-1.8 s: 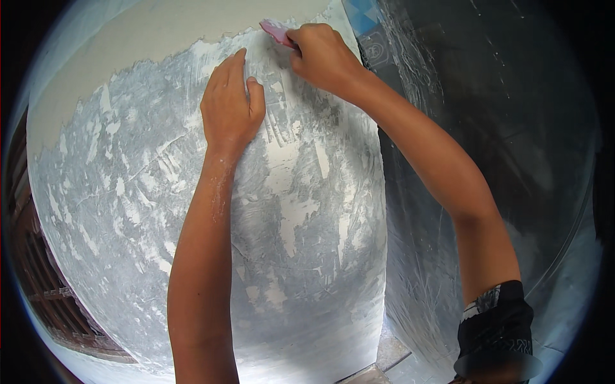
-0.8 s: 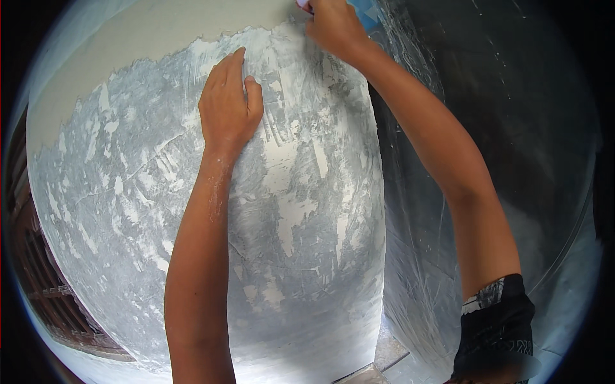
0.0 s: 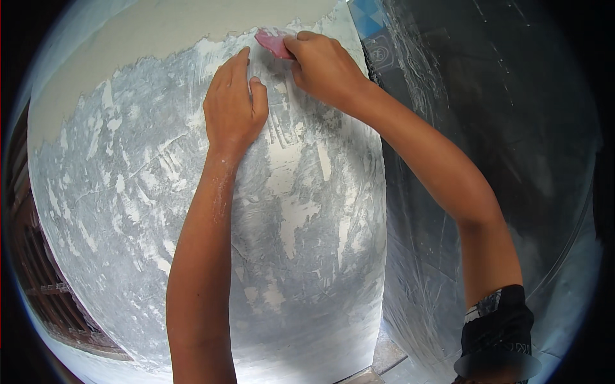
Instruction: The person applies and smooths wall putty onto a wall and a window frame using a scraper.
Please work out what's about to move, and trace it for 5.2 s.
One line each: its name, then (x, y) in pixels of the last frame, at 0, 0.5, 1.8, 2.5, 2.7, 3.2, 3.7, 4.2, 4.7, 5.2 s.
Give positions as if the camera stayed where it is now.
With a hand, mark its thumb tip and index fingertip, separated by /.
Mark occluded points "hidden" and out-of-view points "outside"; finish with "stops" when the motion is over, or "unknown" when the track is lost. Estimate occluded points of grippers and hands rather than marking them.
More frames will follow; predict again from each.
pink plastic putty scraper: (275, 42) (276, 21) (287, 34) (327, 2) (286, 44) (285, 24) (322, 6) (334, 4) (327, 8) (322, 19)
left hand: (252, 79)/(246, 53) (254, 78)/(247, 51) (253, 80)/(246, 53) (262, 79)/(256, 52) (255, 81)/(248, 54) (253, 79)/(246, 52) (259, 79)/(253, 53) (261, 79)/(255, 52) (265, 78)/(258, 52) unknown
right hand: (303, 50)/(292, 44) (299, 39)/(293, 31) (307, 53)/(303, 45) (341, 12)/(338, 13) (316, 52)/(308, 45) (307, 53)/(297, 41) (329, 27)/(324, 22) (333, 23)/(330, 17) (337, 27)/(334, 21) (333, 31)/(334, 31)

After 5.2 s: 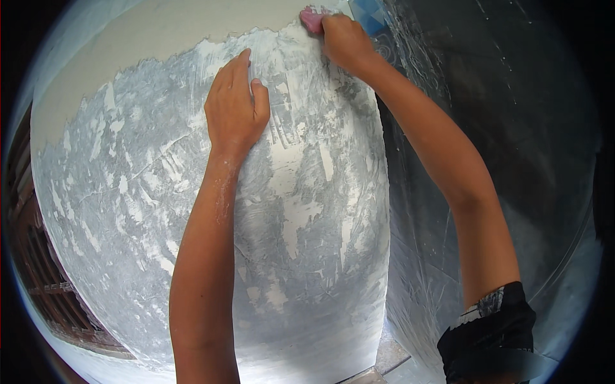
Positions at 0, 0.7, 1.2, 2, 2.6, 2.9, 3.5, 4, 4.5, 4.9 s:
pink plastic putty scraper: (313, 19) (288, 26) (293, 12) (298, 36) (314, 3) (279, 53) (307, 1) (323, 104) (372, 284) (374, 355)
right hand: (325, 30)/(325, 30) (310, 48)/(303, 42) (307, 38)/(304, 31) (309, 55)/(310, 51) (313, 20)/(312, 16) (306, 58)/(298, 51) (307, 14)/(307, 9) (333, 126)/(331, 129) (383, 291)/(376, 297) (382, 356)/(376, 355)

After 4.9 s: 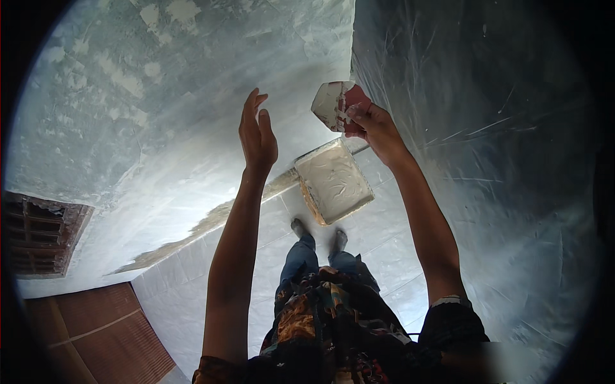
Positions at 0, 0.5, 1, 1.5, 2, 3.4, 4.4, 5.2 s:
pink plastic putty scraper: (340, 107) (335, 175) (335, 200) (327, 198) (325, 202) (341, 162) hidden hidden
left hand: (261, 109)/(257, 89) (295, 165)/(292, 154) (301, 187)/(301, 179) (299, 193)/(298, 186) (298, 193)/(297, 186) (294, 146)/(292, 134) unknown
right hand: (351, 109)/(343, 108) (340, 173)/(338, 178) (336, 198)/(338, 200) (330, 197)/(332, 198) (327, 200)/(327, 201) (351, 162)/(347, 164) outside unknown

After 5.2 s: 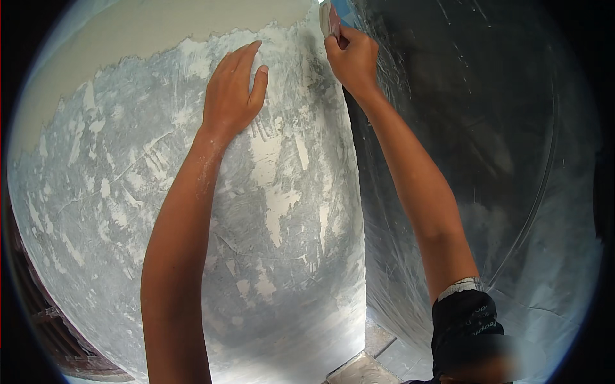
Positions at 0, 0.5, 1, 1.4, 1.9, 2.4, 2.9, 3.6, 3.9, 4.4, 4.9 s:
pink plastic putty scraper: (331, 21) outside outside (280, 9) (282, 29) (300, 14) (289, 29) (292, 10) (285, 2) outside outside
left hand: (262, 67)/(258, 44) (240, 45)/(237, 23) (240, 43)/(240, 20) (234, 45)/(234, 22) (236, 46)/(238, 23) (239, 47)/(241, 23) (233, 46)/(237, 22) (229, 46)/(234, 22) (231, 46)/(236, 22) (226, 47)/(233, 23) (223, 48)/(230, 25)
right hand: (332, 38)/(333, 42) (298, 17)/(300, 17) (290, 4)/(290, 0) (282, 25)/(283, 22) (295, 46)/(291, 39) (313, 32)/(306, 22) (305, 43)/(294, 29) (298, 33)/(297, 29) outside outside outside

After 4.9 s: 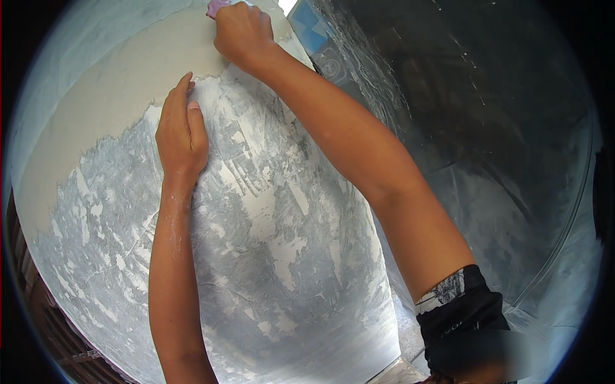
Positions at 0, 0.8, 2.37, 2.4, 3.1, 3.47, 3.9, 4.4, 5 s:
pink plastic putty scraper: (218, 8) (249, 26) (266, 57) (267, 44) (268, 22) (265, 22) (258, 28) (256, 16) (260, 28)
left hand: (188, 105)/(189, 76) (189, 104)/(190, 75) (188, 107)/(190, 77) (188, 106)/(191, 76) (195, 102)/(193, 75) (190, 105)/(191, 76) (191, 106)/(192, 76) (196, 104)/(195, 76) (200, 102)/(202, 75)
right hand: (221, 25)/(218, 18) (269, 43)/(261, 36) (292, 75)/(284, 72) (290, 64)/(281, 57) (281, 35)/(281, 32) (276, 45)/(275, 40) (276, 52)/(274, 49) (270, 35)/(269, 31) (278, 43)/(273, 40)

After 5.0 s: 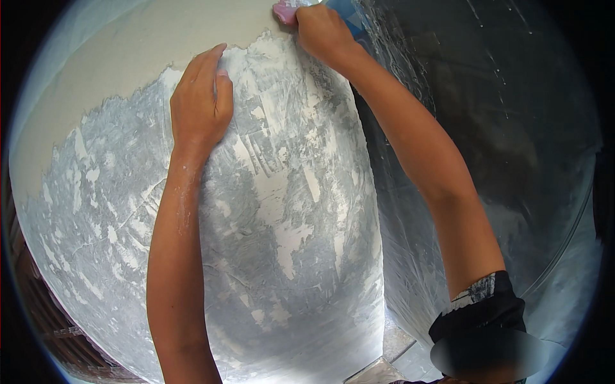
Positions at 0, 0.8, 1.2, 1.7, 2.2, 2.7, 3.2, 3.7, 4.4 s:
pink plastic putty scraper: (287, 11) (293, 0) (284, 13) (295, 14) (296, 7) (288, 4) (272, 7) (283, 12) (283, 42)
left hand: (219, 73)/(224, 47) (243, 75)/(247, 44) (239, 76)/(243, 46) (240, 77)/(244, 49) (240, 76)/(243, 46) (233, 76)/(236, 40) (223, 75)/(222, 35) stops
right hand: (304, 28)/(298, 25) (301, 14)/(303, 16) (303, 34)/(301, 33) (311, 40)/(309, 36) (302, 20)/(304, 22) (293, 12)/(293, 13) (280, 16)/(287, 22) (295, 31)/(292, 28) (299, 59)/(301, 54)

